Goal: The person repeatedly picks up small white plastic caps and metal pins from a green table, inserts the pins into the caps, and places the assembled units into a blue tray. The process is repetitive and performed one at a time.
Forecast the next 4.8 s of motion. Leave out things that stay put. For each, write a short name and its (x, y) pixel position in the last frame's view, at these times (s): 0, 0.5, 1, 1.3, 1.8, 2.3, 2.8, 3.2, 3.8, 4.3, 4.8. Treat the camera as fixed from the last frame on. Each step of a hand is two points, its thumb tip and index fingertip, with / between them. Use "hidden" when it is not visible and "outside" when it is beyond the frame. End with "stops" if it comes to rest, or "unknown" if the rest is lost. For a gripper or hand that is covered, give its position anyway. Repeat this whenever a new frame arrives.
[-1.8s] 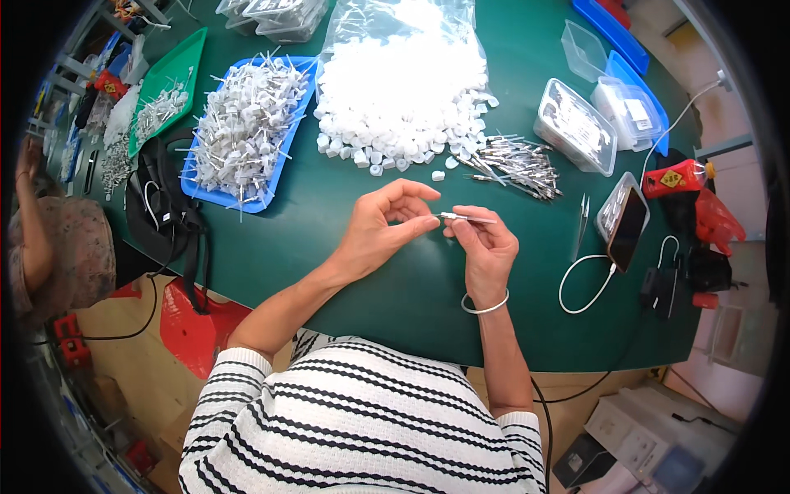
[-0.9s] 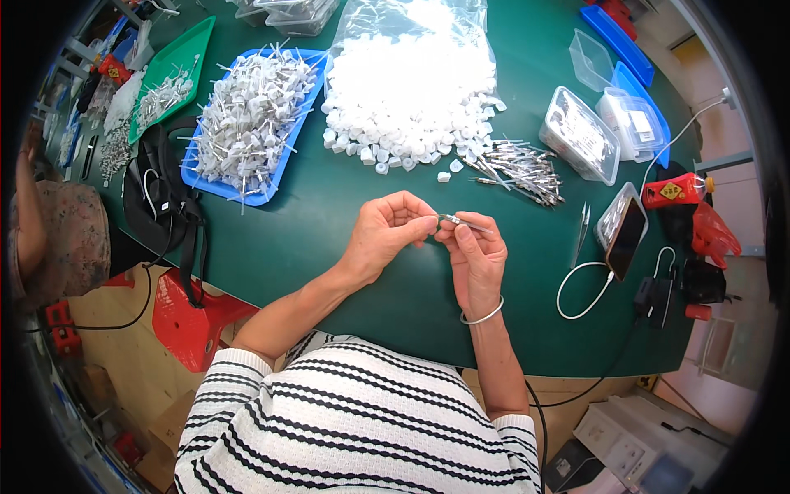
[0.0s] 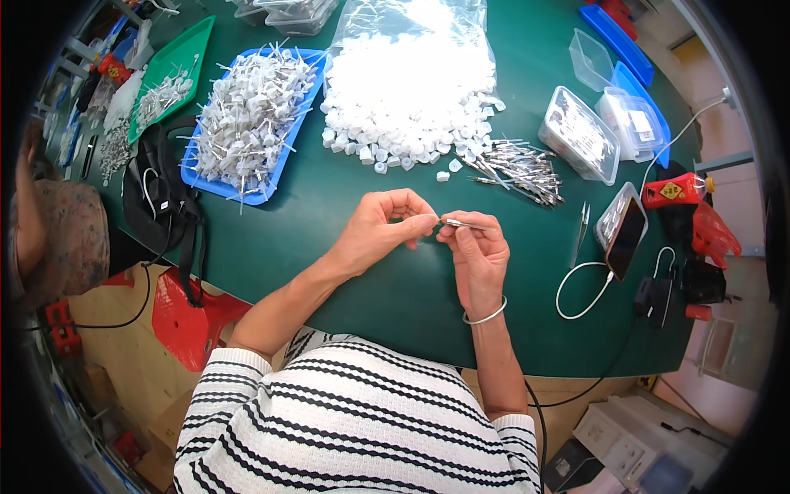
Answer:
metal pin: (463, 225) (462, 227) (461, 233) (458, 235) (453, 237) (460, 234) (457, 236) (458, 234) (461, 233) (458, 233) (492, 220)
left hand: (432, 220)/(431, 222) (427, 222)/(424, 220) (425, 215)/(429, 226) (433, 221)/(426, 229) (431, 222)/(425, 231) (430, 231)/(429, 234) (431, 228)/(426, 230) (424, 219)/(424, 222) (437, 230)/(438, 228) (433, 227)/(433, 228) (438, 179)/(439, 170)
right hand: (463, 230)/(461, 217) (464, 232)/(460, 220) (460, 238)/(458, 230) (457, 241)/(453, 232) (454, 240)/(450, 234) (462, 237)/(458, 231) (457, 238)/(453, 232) (459, 238)/(455, 229) (458, 238)/(456, 228) (456, 239)/(456, 228) (493, 221)/(491, 211)

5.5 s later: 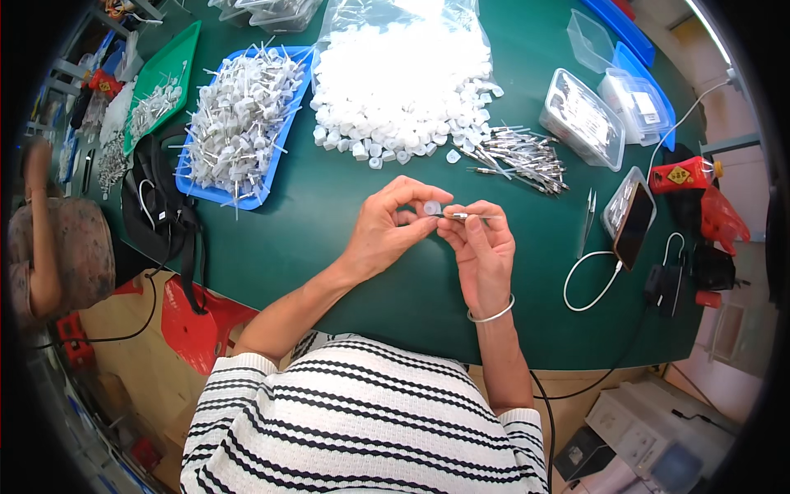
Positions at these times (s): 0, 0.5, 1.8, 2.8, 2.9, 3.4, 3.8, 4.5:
left hand: (433, 220)/(444, 197) (425, 206)/(437, 194) stops
right hand: (476, 219)/(469, 208) (476, 214)/(474, 203) (457, 218)/(462, 211) (455, 217)/(461, 212) (455, 217)/(461, 212) (456, 217)/(461, 213) (456, 218)/(461, 214) (449, 228)/(454, 216)

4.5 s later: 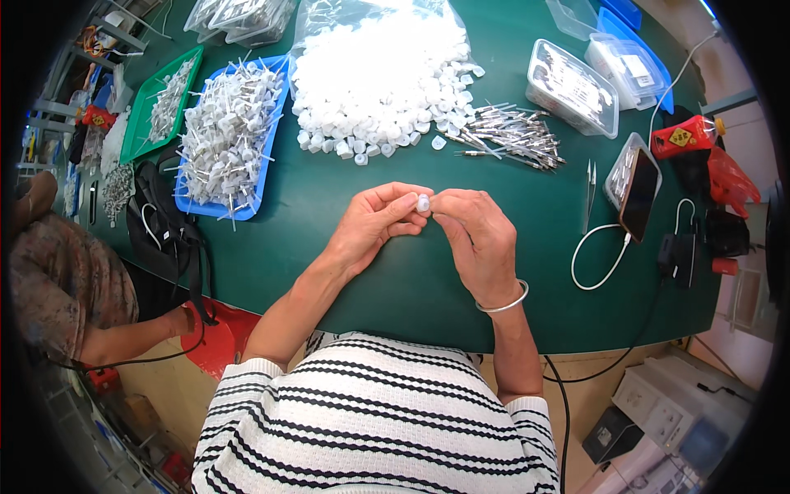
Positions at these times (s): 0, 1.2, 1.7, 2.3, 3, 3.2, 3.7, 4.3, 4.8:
metal pin: (442, 205) (450, 205) (447, 207) (447, 210) (441, 216) (437, 213) (437, 222) (416, 247) (407, 276)
small white plastic cap: (423, 204) (422, 203) (423, 205) (425, 206) (424, 212) (422, 211) (427, 219) (410, 253) (403, 285)
left hand: (412, 196)/(427, 195) (413, 199)/(426, 192) (416, 203)/(424, 195) (420, 214)/(425, 194) (418, 217)/(423, 202) (418, 218)/(422, 200) (416, 230)/(416, 212) (405, 252)/(408, 243) (389, 273)/(392, 273)
right hand: (438, 215)/(440, 202) (443, 207)/(446, 200) (440, 208)/(441, 200) (444, 217)/(442, 211) (439, 221)/(439, 212) (434, 218)/(435, 209) (438, 228)/(425, 225) (422, 253)/(414, 255) (421, 268)/(415, 270)

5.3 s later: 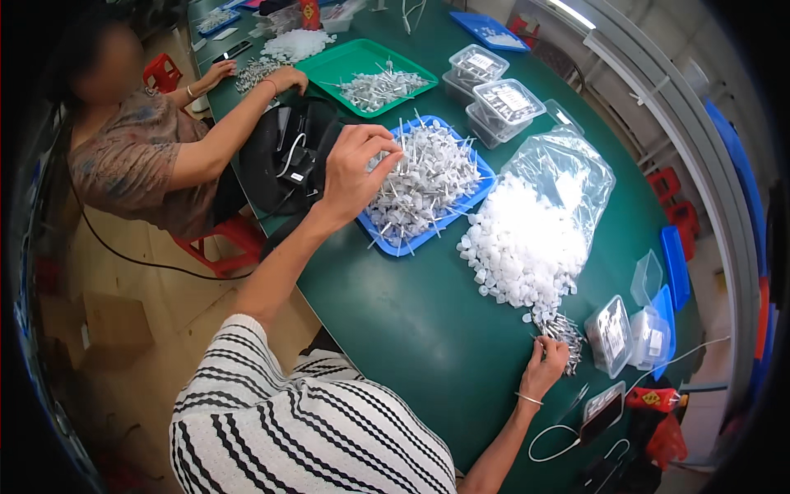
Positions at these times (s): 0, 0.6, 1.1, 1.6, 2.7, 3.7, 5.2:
metal pin: hidden hidden (541, 358) (533, 353) (530, 354) (527, 354) (520, 355)
small white plastic cap: (527, 317) (527, 317) (527, 315) (502, 346) (502, 341) stops
left hand: (393, 159)/(392, 153) (452, 219)/(453, 209) (516, 315)/(523, 313) (502, 341)/(499, 341) (500, 342)/(504, 343) (499, 328)/(505, 333) (498, 331)/(502, 336)
right hand: (539, 342)/(543, 338) (559, 359)/(564, 353) (541, 359)/(541, 351) (533, 355)/(534, 347) (528, 353)/(529, 348) (521, 350)/(524, 349) (512, 349)/(520, 350)

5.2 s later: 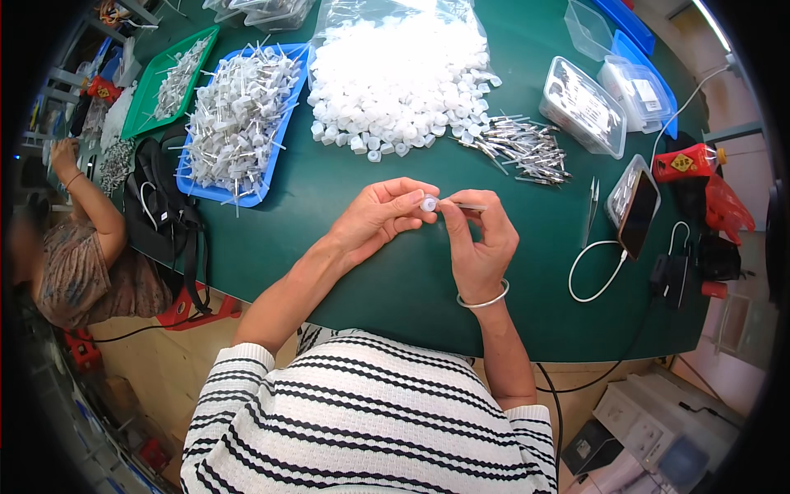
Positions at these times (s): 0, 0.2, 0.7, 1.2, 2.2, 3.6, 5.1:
metal pin: (460, 205) (461, 205) (460, 205) (461, 206) (459, 207) (447, 207) (441, 211)
left hand: (418, 192)/(433, 192) (418, 192)/(433, 192) (418, 192)/(432, 193) (420, 193)/(433, 194) (417, 196)/(433, 196) (419, 202)/(424, 185) (429, 223)/(430, 200)
right hand: (443, 204)/(456, 199) (443, 204)/(456, 199) (443, 206)/(455, 201) (444, 205)/(455, 202) (444, 205)/(455, 204) (448, 212)/(450, 205) (436, 214)/(434, 220)

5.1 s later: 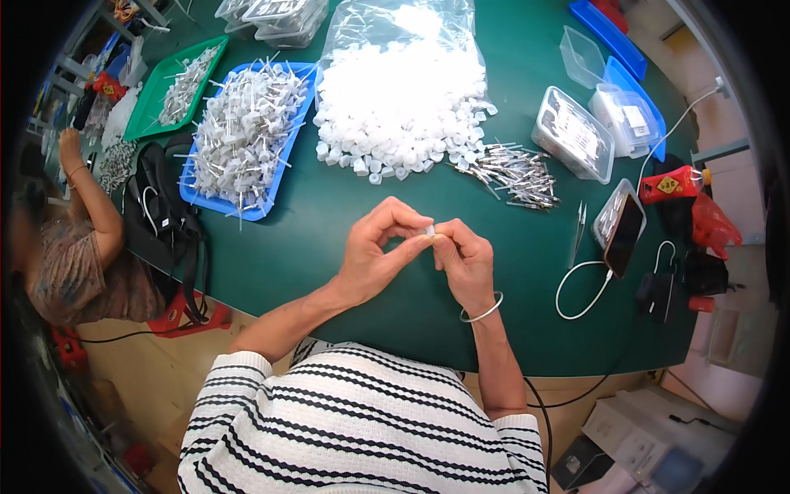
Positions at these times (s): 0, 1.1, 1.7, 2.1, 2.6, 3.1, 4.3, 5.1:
metal pin: (438, 233) (432, 264) hidden hidden hidden hidden hidden hidden
small white plastic cap: (430, 231) (425, 268) hidden hidden hidden hidden hidden hidden
metal pin: hidden hidden hidden hidden (475, 214) (456, 218) (462, 227) (457, 230)
small white plastic cap: hidden hidden hidden hidden (361, 170) (426, 216) (427, 221) (426, 223)
left hand: (426, 244)/(428, 223) (426, 267)/(424, 261) (230, 151)/(226, 147) (218, 144)/(212, 136) (359, 172)/(360, 161) (416, 214)/(428, 202) (415, 218)/(431, 208) (415, 219)/(430, 210)
right hand: (433, 236)/(431, 242) (427, 264)/(418, 276) (491, 188)/(496, 183) (504, 195)/(508, 196) (474, 217)/(471, 203) (459, 220)/(449, 209) (452, 226)/(456, 220) (447, 228)/(454, 223)

